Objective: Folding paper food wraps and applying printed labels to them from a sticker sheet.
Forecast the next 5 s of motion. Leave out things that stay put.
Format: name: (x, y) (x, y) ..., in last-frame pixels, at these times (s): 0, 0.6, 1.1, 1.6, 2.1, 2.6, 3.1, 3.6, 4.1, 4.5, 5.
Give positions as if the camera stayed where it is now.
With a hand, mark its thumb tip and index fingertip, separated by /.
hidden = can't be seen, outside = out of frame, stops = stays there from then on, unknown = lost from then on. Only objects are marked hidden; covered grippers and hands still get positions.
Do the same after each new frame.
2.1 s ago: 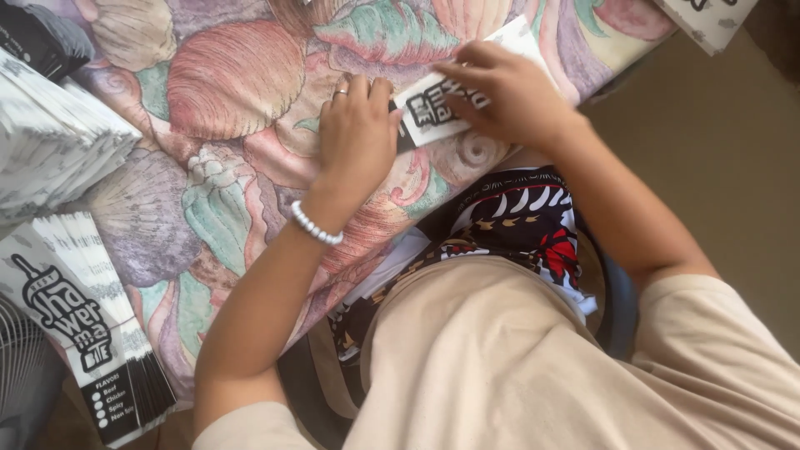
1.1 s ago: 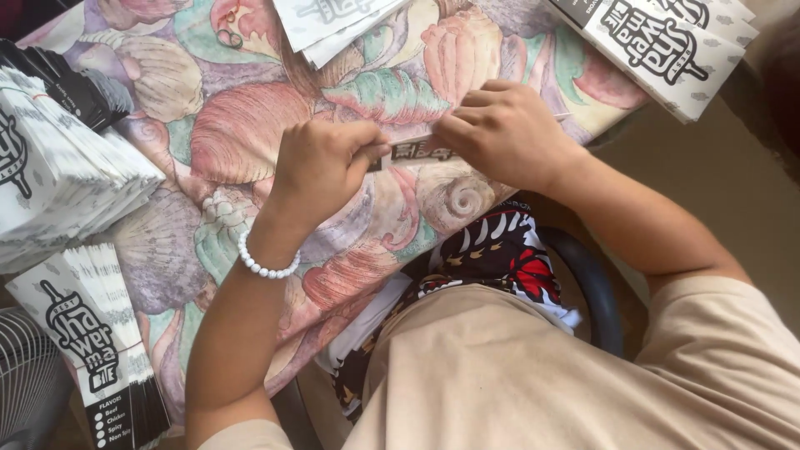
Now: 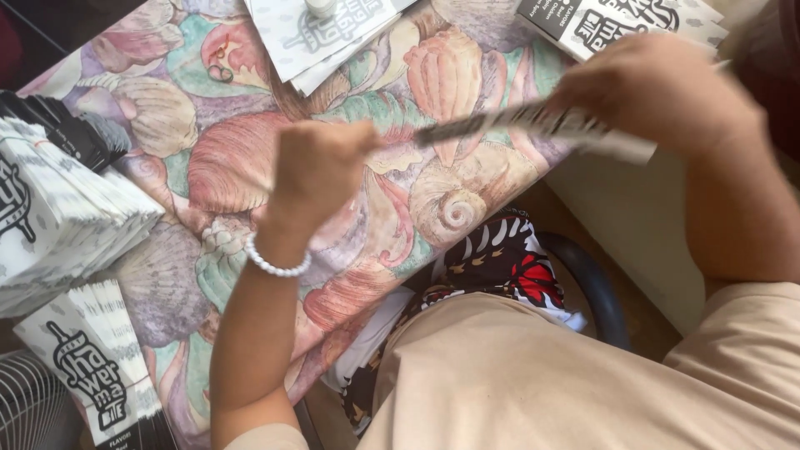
folded printed paper wrap: (538, 121) (582, 64) stops
unfolded printed wrap sheet: (328, 25) (328, 25) (326, 16) (328, 11) (332, 10) (331, 8) (332, 4) (331, 3) (329, 7) outside (317, 17)
left hand: (388, 132)/(370, 156) (303, 99)/(293, 74) (306, 91)/(289, 69) (292, 81)/(288, 73) (287, 78)/(286, 81) (301, 72)/(277, 70) (303, 75)/(275, 59) (296, 80)/(281, 67) (303, 87)/(295, 70) (303, 69)/(289, 57) (295, 65)/(288, 66)
right hand: (576, 106)/(569, 107) (349, 61)/(324, 43) (311, 60)/(327, 82) (310, 83)/(295, 69) (305, 89)/(300, 85) (296, 62)/(307, 60) (327, 48)/(317, 67) (295, 76)/(300, 77) (298, 54)/(281, 27) (327, 36)/(320, 43) (303, 65)/(309, 67)

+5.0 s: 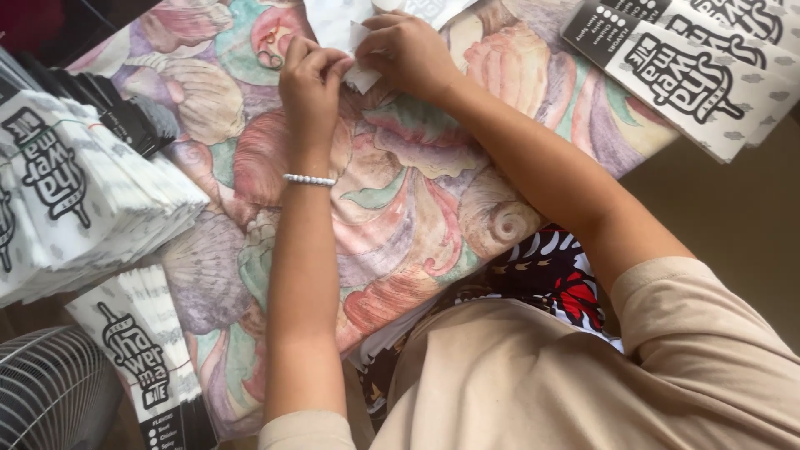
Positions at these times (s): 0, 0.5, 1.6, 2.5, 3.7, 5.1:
unfolded printed wrap sheet: (381, 8) (364, 24) (373, 2) (377, 14) (444, 92) (452, 104)
left hand: (351, 56)/(344, 57) (345, 59)/(337, 49) (345, 45)/(335, 59) (310, 78)/(322, 65) (371, 142)/(372, 122) (382, 147)/(385, 134)
right hand: (358, 55)/(363, 58) (361, 45)/(368, 44) (402, 7)/outside outside (520, 82)/(547, 50) (526, 111)/(545, 72)

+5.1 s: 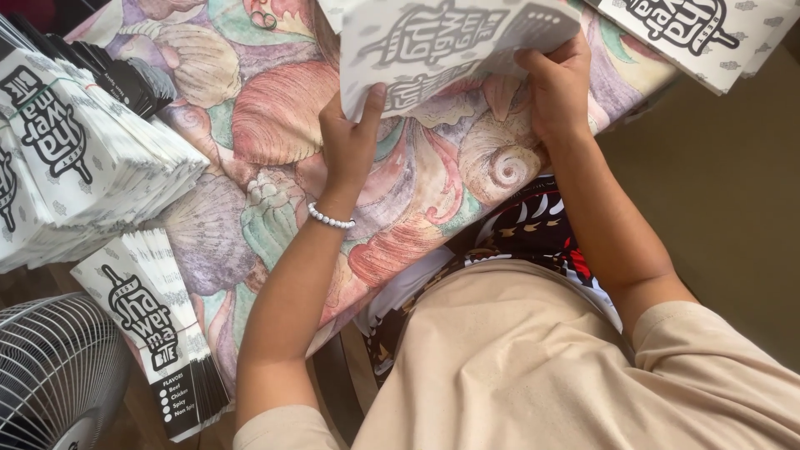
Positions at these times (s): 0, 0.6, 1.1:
right hand: (521, 55)/(538, 11) (519, 59)/(533, 36) (518, 63)/(526, 39)

